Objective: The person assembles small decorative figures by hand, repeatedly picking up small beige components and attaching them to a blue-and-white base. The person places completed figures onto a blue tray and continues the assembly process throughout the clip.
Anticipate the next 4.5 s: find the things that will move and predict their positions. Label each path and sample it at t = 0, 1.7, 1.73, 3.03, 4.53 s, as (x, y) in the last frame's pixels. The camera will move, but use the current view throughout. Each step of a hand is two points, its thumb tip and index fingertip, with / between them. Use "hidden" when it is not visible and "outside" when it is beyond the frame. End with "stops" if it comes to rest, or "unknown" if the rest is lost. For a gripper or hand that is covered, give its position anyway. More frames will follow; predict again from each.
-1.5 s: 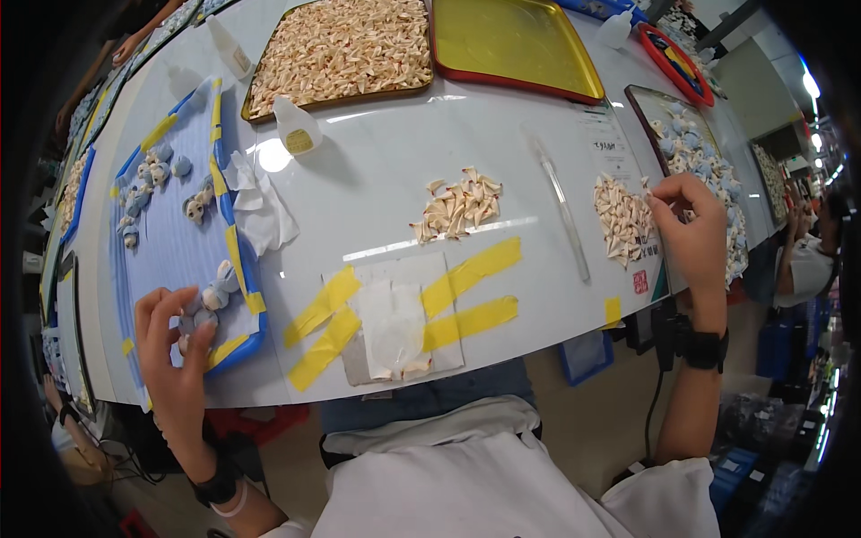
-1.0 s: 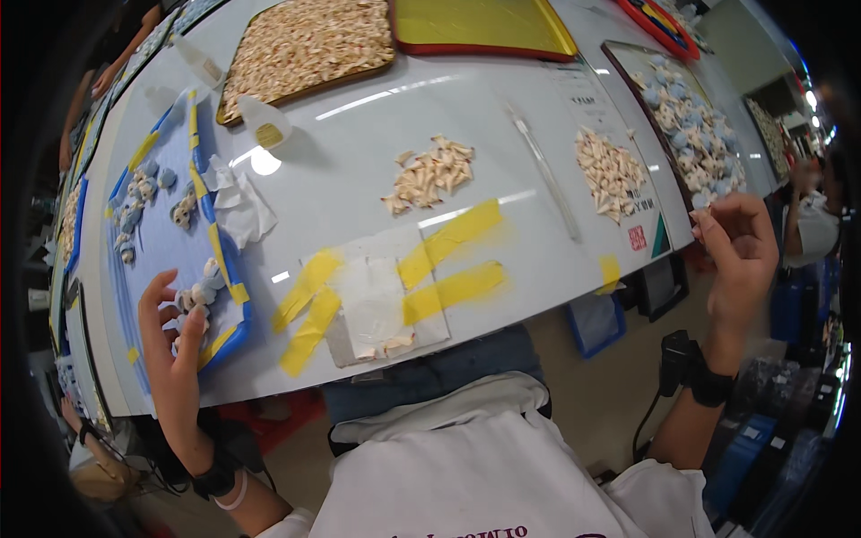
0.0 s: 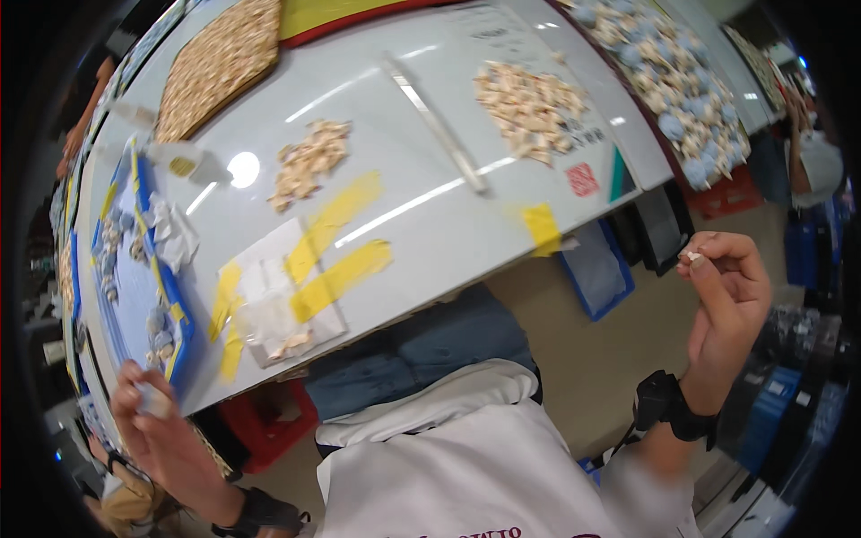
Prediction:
blue-haired doll head: (153, 398) (294, 440) (296, 441) (243, 394) (239, 398)
small beige doll ear: (693, 257) (303, 450) (306, 449) (248, 403) (237, 403)
small beige doll ear: hidden hidden hidden (330, 150) (290, 310)
left hand: (138, 414)/(132, 377) (317, 460)/(275, 410) (321, 463)/(274, 412) (273, 408)/(221, 372) (255, 444)/(234, 368)
right hand: (695, 258)/(705, 246) (310, 452)/(301, 439) (314, 447)/(301, 441) (344, 129)/(328, 122) (316, 303)/(275, 307)

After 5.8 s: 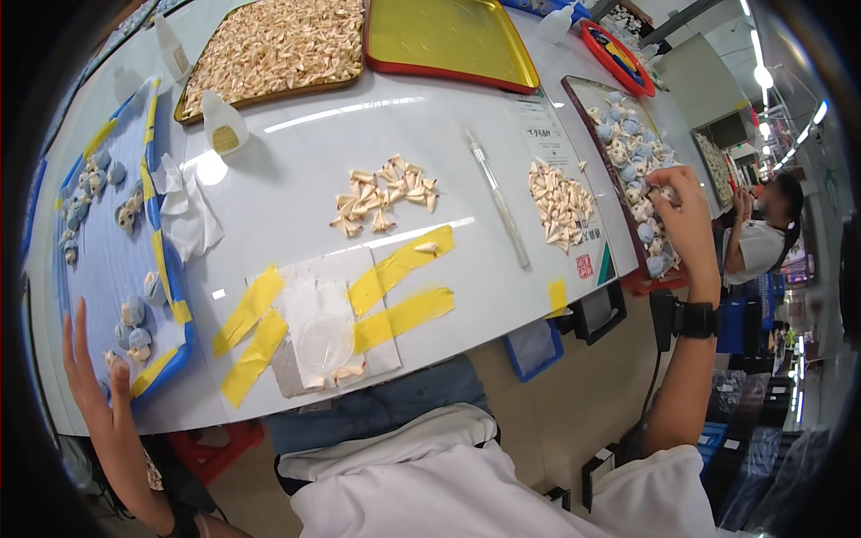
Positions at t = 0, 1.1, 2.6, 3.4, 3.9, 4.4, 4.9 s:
blue-haired doll head: (117, 366) (127, 349) (267, 429) (293, 444) (308, 438) (328, 453) (239, 426)
small beige doll ear: hidden hidden hidden (345, 337) (330, 349) (329, 460) (248, 438)
left hand: (108, 354)/(81, 313) (145, 352)/(136, 326) (281, 466)/(259, 402) (299, 474)/(270, 430) (316, 476)/(283, 418) (345, 487)/(299, 436) (286, 457)/(223, 402)
right hand: (664, 196)/(660, 177) (593, 157)/(595, 150) (469, 377)/(496, 325) (376, 329)/(340, 317) (355, 330)/(327, 320) (339, 450)/(331, 450) (490, 240)/(485, 205)

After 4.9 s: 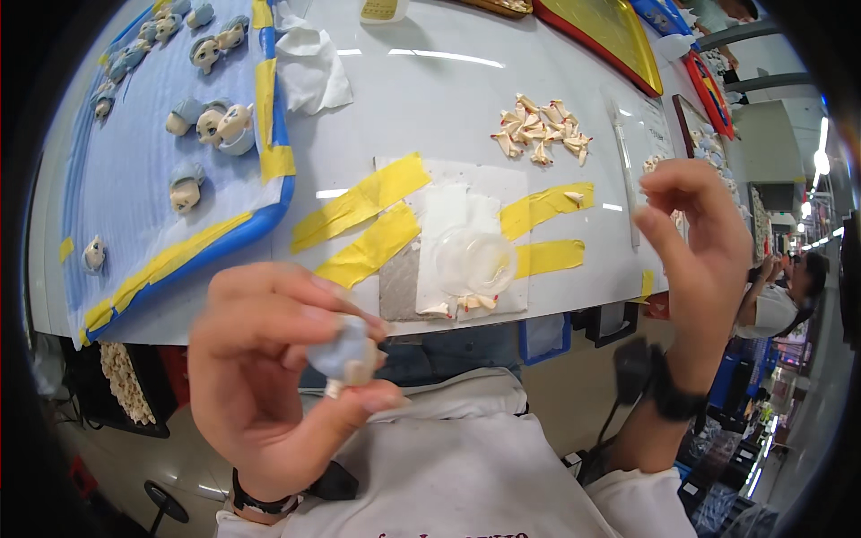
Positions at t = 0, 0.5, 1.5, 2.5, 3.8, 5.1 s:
blue-haired doll head: (342, 352) (343, 328) (359, 356) (408, 390) (457, 396) hidden
blue-haired doll head: (186, 191) (186, 191) (186, 191) (186, 191) (186, 191) (174, 173)
small beige doll ear: (354, 373) (342, 345) (360, 371) hidden (440, 403) hidden
small beige doll ear: hidden hidden (617, 199) (558, 249) (483, 389) hidden
left hand: (412, 404)/(320, 310) (385, 381)/(329, 275) (394, 405)/(353, 310) (442, 458)/(408, 424) (492, 464)/(436, 340) (164, 207)/(173, 155)
right hand: (649, 214)/(655, 183) (607, 211)/(603, 197) (631, 199)/(641, 191) (566, 251)/(585, 231) (474, 437)/(517, 373) (674, 198)/(676, 186)

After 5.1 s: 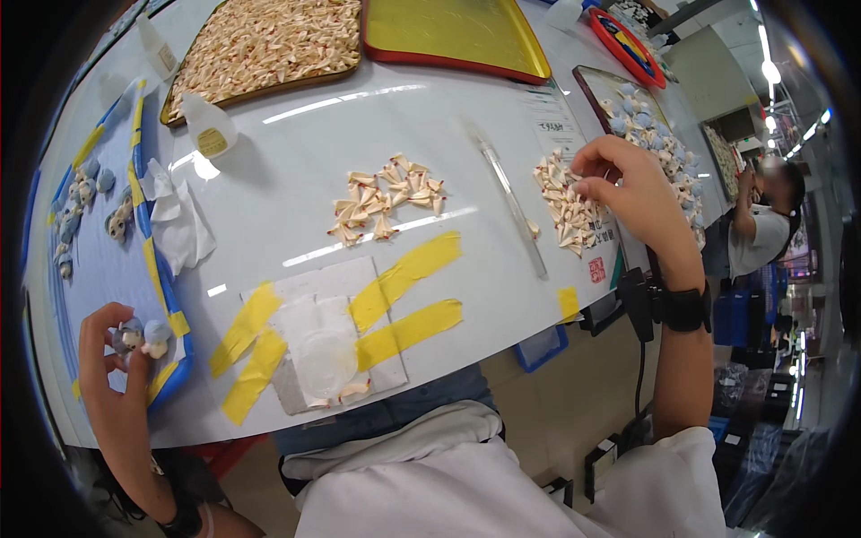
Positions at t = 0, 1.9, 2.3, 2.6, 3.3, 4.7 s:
blue-haired doll head: (128, 336) (299, 448) (344, 457) (373, 464) (367, 476) (277, 442)
small beige doll ear: (573, 186) (372, 398) (386, 485) (379, 502) (352, 480) (276, 456)
left hand: (133, 356)/(124, 317) (311, 483)/(264, 429) (348, 513)/(313, 434) (376, 507)/(332, 446) (370, 487)/(325, 456) (304, 468)/(245, 423)
right hand: (588, 186)/(587, 171) (369, 398)/(377, 377) (367, 497)/(408, 454) (377, 499)/(393, 487) (381, 458)/(353, 476) (496, 196)/(476, 175)

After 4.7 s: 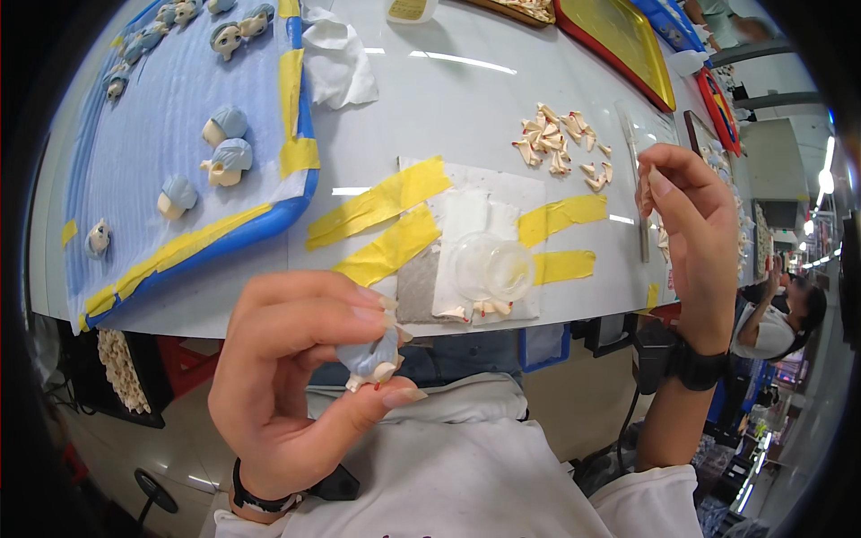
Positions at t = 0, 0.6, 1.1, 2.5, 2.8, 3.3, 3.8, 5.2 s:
blue-haired doll head: (370, 355) (392, 380) (401, 360) (515, 376) (744, 240) hidden hidden hidden
blue-haired doll head: (229, 161) (229, 161) (229, 161) (229, 161) (229, 161) (229, 161) (244, 162) (414, 353)
small beige doll ear: (383, 371) (383, 397) hidden hidden hidden hidden hidden hidden
small beige doll ear: (646, 171) (612, 241) (524, 269) hidden hidden hidden hidden hidden
small beige doll ear: hidden hidden hidden hidden hidden hidden (670, 197) (525, 276)
left hand: (412, 394)/(355, 316) (434, 422)/(387, 364) (438, 430)/(400, 400) (510, 443)/(479, 376) (132, 239)/(125, 180) (149, 163)/(153, 102) (172, 215)/(171, 174) (442, 417)/(411, 311)
right hand: (658, 181)/(641, 159) (616, 252)/(631, 233) (564, 280)/(569, 269) (504, 432)/(520, 331) (744, 240)/(746, 223) (733, 226)/(737, 202) (683, 202)/(685, 195) (567, 269)/(565, 249)

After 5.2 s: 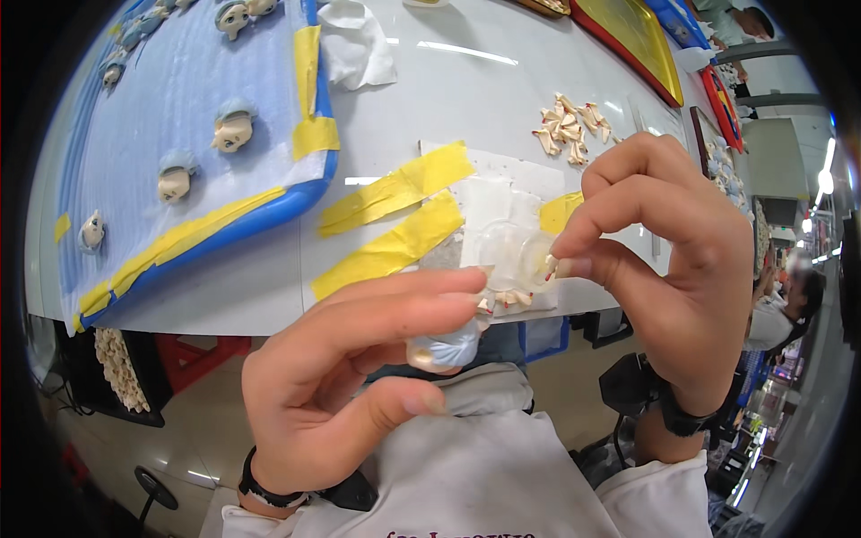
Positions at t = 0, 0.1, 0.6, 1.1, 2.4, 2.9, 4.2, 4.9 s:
blue-haired doll head: (443, 346) (444, 354) (492, 399) (468, 383) (397, 352) (420, 351) (482, 377) (737, 233)
small beige doll ear: (549, 266) (539, 269) (522, 409) (500, 382) (414, 363) (417, 361) (445, 388) hidden
small beige doll ear: hidden hidden hidden hidden (660, 130) (661, 253) (509, 371) hidden
left hand: (476, 413)/(437, 301) (456, 428)/(431, 309) (511, 450)/(498, 367) (495, 422)/(457, 344) (433, 394)/(392, 312) (465, 410)/(399, 310) (506, 463)/(442, 332) (160, 188)/(161, 115)
right hand: (589, 259)/(592, 240) (579, 260)/(577, 235) (517, 410)/(560, 393) (620, 297)/(654, 270) (671, 136)/(672, 123) (661, 260)/(676, 238) (521, 365)/(545, 366) (739, 234)/(741, 217)

